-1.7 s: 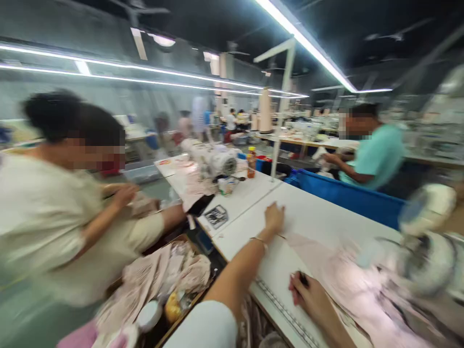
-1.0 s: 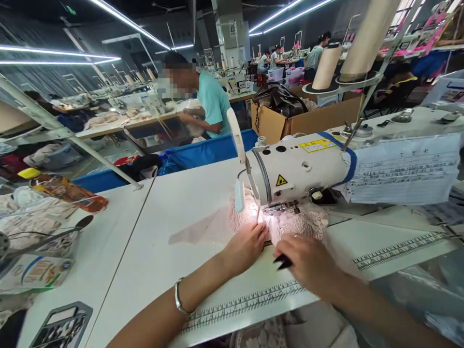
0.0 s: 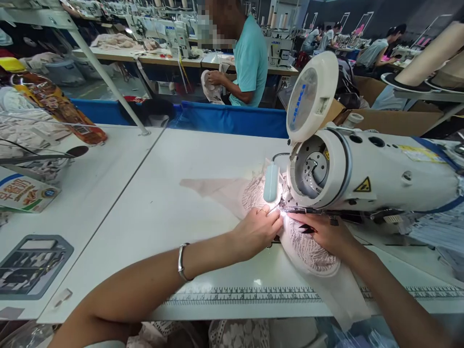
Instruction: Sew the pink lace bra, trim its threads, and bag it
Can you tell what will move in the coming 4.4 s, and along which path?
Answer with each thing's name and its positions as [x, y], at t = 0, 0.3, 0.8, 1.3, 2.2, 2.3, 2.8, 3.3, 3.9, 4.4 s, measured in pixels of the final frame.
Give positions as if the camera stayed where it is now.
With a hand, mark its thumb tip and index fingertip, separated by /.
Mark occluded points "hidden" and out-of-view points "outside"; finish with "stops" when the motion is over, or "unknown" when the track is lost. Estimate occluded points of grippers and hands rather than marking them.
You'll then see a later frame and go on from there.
pink lace bra: [284, 224] [282, 223] [282, 221] [280, 219] [279, 217] [278, 218] [277, 217] [287, 220] [282, 222] [279, 221]
black thread snips: [307, 229] [304, 231] [302, 233] [300, 233] [300, 233] [300, 233] [299, 231] [300, 223] [300, 232] [297, 233]
left hand: [268, 226]/[275, 222] [264, 222]/[276, 219] [266, 213]/[274, 218] unknown
right hand: [310, 223]/[289, 214] [306, 227]/[285, 215] [309, 229]/[286, 216] [310, 230]/[285, 215] [308, 230]/[286, 214] [307, 229]/[286, 215] [308, 229]/[287, 217] [303, 226]/[298, 224] [310, 232]/[284, 214] [306, 226]/[286, 215]

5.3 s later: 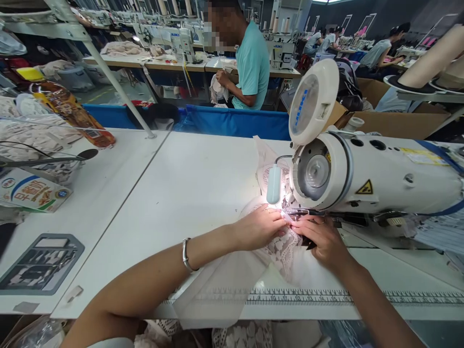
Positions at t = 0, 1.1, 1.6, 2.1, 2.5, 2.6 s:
pink lace bra: [276, 227] [273, 221] [271, 213] [269, 209] [267, 205] [267, 204]
left hand: [282, 229]/[284, 230] [274, 221]/[278, 228] [275, 221]/[275, 227] [280, 236]/[273, 221] [280, 228]/[279, 228] [280, 231]/[280, 234]
right hand: [316, 235]/[290, 229] [305, 233]/[291, 238] [313, 231]/[289, 227] [312, 232]/[288, 225] [311, 229]/[288, 224] [306, 229]/[290, 231]

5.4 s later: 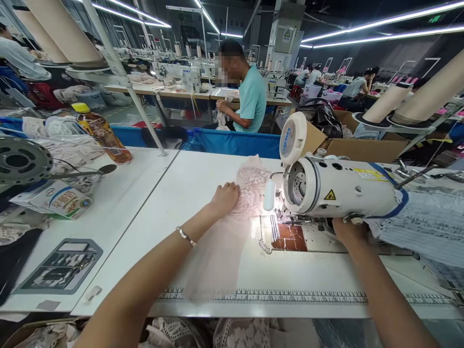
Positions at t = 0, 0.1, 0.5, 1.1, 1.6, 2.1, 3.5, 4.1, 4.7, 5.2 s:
pink lace bra: [246, 193] [240, 202] [239, 262] outside outside outside outside outside outside outside
black thread snips: hidden [330, 226] [262, 258] [320, 317] [344, 305] [354, 317] [352, 346] [353, 328] [356, 333] [337, 340]
left hand: [230, 196]/[237, 193] [225, 209]/[229, 211] [237, 257]/[241, 246] outside/[262, 334] [273, 328]/[240, 315] [270, 320]/[238, 312] [276, 339]/[240, 318] [272, 338]/[244, 321] [275, 339]/[244, 321] [295, 347]/[258, 326]

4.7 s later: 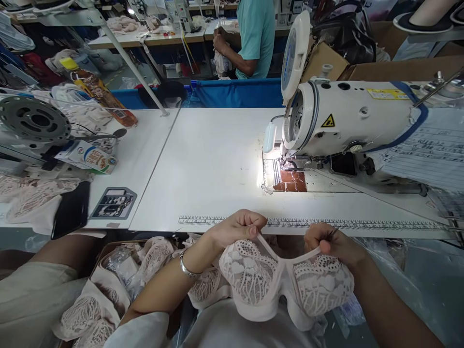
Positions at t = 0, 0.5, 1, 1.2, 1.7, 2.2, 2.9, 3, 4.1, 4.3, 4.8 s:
pink lace bra: [285, 278] [274, 273] [318, 291] [302, 273] [282, 271] [276, 268] [271, 264] [271, 262] [283, 270] stops
black thread snips: [331, 235] [314, 239] [329, 261] [335, 271] [338, 273] [337, 271] [353, 249] [359, 249] [347, 252] [348, 252] [356, 250]
left hand: [260, 231]/[243, 229] [274, 233]/[253, 231] [304, 244]/[305, 240] [309, 270]/[312, 257] [293, 253]/[285, 251] [282, 253]/[272, 250] [263, 232]/[260, 234] [266, 236]/[259, 237] [310, 251]/[303, 256] [308, 249]/[302, 254] [307, 243]/[293, 250]
right hand: [324, 246]/[328, 254] [306, 261]/[305, 255] [353, 273]/[369, 294] [307, 258]/[318, 280] [314, 271]/[328, 285] [311, 273]/[333, 283] [328, 240]/[328, 239] [333, 240]/[332, 245] [320, 250]/[323, 245] [326, 246]/[335, 252] [329, 244]/[325, 236]

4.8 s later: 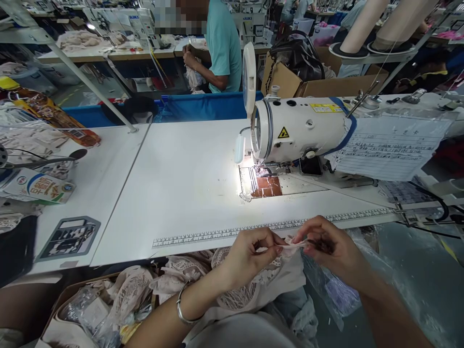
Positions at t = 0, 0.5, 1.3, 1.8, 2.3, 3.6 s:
pink lace bra: [265, 280] [268, 270] [260, 268] [259, 269] [283, 278] [282, 271]
black thread snips: [323, 246] [358, 242] [348, 232] [362, 224] [321, 258] [322, 240]
left hand: [281, 247]/[269, 256] [262, 258]/[260, 260] [244, 242]/[241, 236] [246, 242]/[239, 238] [296, 259]/[294, 266] [300, 243]/[297, 248]
right hand: [300, 245]/[298, 237] [331, 237]/[325, 241] [319, 231]/[319, 229] [332, 227]/[330, 231] [297, 253]/[302, 263] [299, 237]/[304, 248]

